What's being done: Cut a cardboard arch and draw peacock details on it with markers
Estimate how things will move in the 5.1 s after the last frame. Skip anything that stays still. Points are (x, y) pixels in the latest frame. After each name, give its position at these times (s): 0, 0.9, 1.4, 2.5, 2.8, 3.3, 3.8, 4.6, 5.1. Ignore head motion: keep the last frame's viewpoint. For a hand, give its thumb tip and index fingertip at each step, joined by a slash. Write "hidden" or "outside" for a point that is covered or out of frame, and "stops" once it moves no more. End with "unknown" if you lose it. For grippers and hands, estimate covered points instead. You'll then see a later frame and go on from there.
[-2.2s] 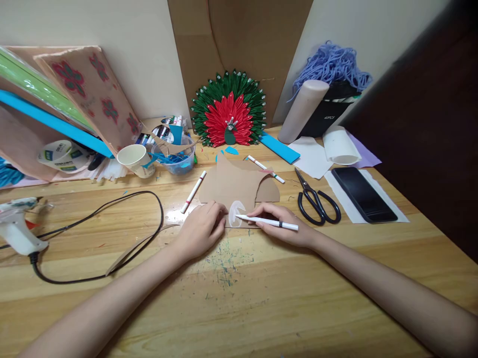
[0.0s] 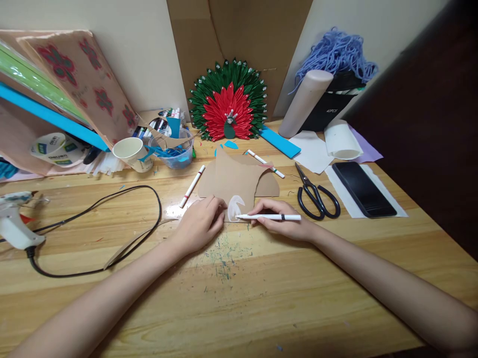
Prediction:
right hand: (257, 220)/(251, 219) (255, 222)/(243, 216) (255, 217)/(243, 211) (257, 221)/(245, 218) (258, 219)/(246, 218) (258, 217)/(247, 216) (259, 216)/(249, 215) (261, 213)/(253, 213) (261, 211)/(254, 213)

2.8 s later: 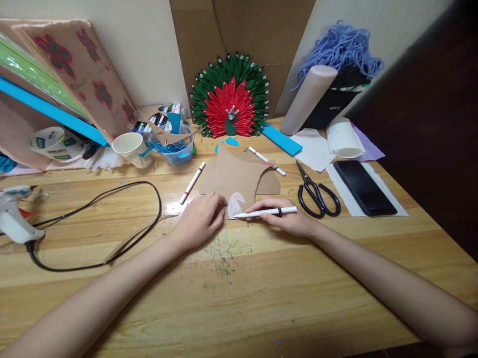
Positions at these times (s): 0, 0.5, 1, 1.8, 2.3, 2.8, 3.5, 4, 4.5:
right hand: (258, 216)/(246, 215) (258, 214)/(247, 213) (259, 213)/(249, 211) (261, 210)/(253, 210) (261, 208)/(255, 210) (259, 216)/(249, 215) (257, 213)/(247, 212) (258, 210)/(246, 205) (256, 213)/(244, 208)

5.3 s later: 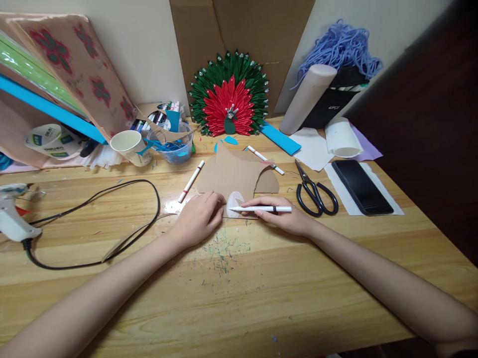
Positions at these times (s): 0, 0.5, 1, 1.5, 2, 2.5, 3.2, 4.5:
white marker with black band: (261, 209) (262, 212) (262, 211) (265, 211) (265, 210) (267, 210) (269, 203) (271, 194)
right hand: (255, 214)/(243, 210) (255, 216)/(244, 214) (256, 215)/(244, 212) (256, 214)/(246, 213) (256, 213)/(248, 212) (257, 213)/(249, 213) (260, 203)/(252, 203) (264, 198)/(252, 188)

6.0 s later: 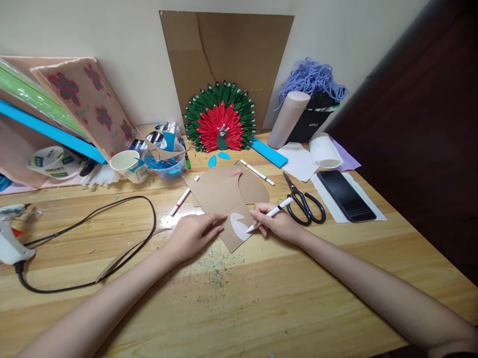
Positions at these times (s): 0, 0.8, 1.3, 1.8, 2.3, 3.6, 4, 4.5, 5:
right hand: (250, 212)/(257, 225) (252, 206)/(255, 219) (250, 220)/(241, 215) (251, 221)/(250, 222) (250, 219)/(247, 220) (251, 216)/(248, 217) (252, 215)/(250, 216) stops

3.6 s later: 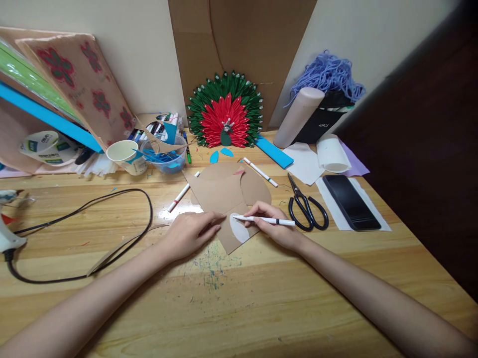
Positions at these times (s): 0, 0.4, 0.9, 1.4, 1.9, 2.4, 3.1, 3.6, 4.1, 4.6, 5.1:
left hand: (218, 227)/(225, 220) (218, 227)/(225, 220) (218, 227)/(225, 220) (218, 227)/(225, 220) (221, 237)/(226, 223) (214, 249)/(221, 233) (213, 224)/(219, 217) stops
right hand: (251, 218)/(248, 219) (253, 217)/(250, 218) (254, 217)/(252, 220) (255, 216)/(253, 219) (257, 210)/(253, 211) (254, 219)/(247, 216) (250, 222)/(242, 220) stops

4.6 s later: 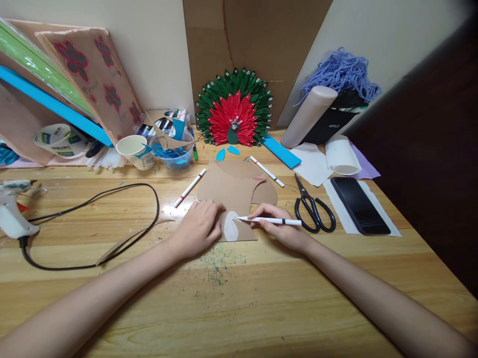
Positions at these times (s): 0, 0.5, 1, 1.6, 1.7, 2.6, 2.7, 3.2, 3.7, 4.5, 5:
white marker with black band: (270, 221) (271, 221) (267, 221) (266, 220) (264, 220) (269, 214) (268, 216) (273, 218) (257, 222) (255, 236) (251, 236)
left hand: (219, 220)/(224, 215) (219, 221)/(225, 215) (218, 221)/(224, 216) (215, 221)/(223, 217) (215, 221)/(223, 218) (224, 229)/(225, 218) (228, 238)/(226, 220) (232, 247)/(228, 227) (210, 235)/(228, 207) (215, 245)/(238, 208) (216, 238)/(238, 206)
right hand: (257, 220)/(251, 220) (257, 220)/(252, 222) (255, 220)/(249, 221) (254, 219)/(249, 222) (255, 218)/(249, 221) (259, 212)/(252, 211) (258, 213)/(253, 212) (261, 215)/(261, 217) (257, 228)/(241, 219) (254, 243)/(235, 234) (252, 242)/(239, 237)

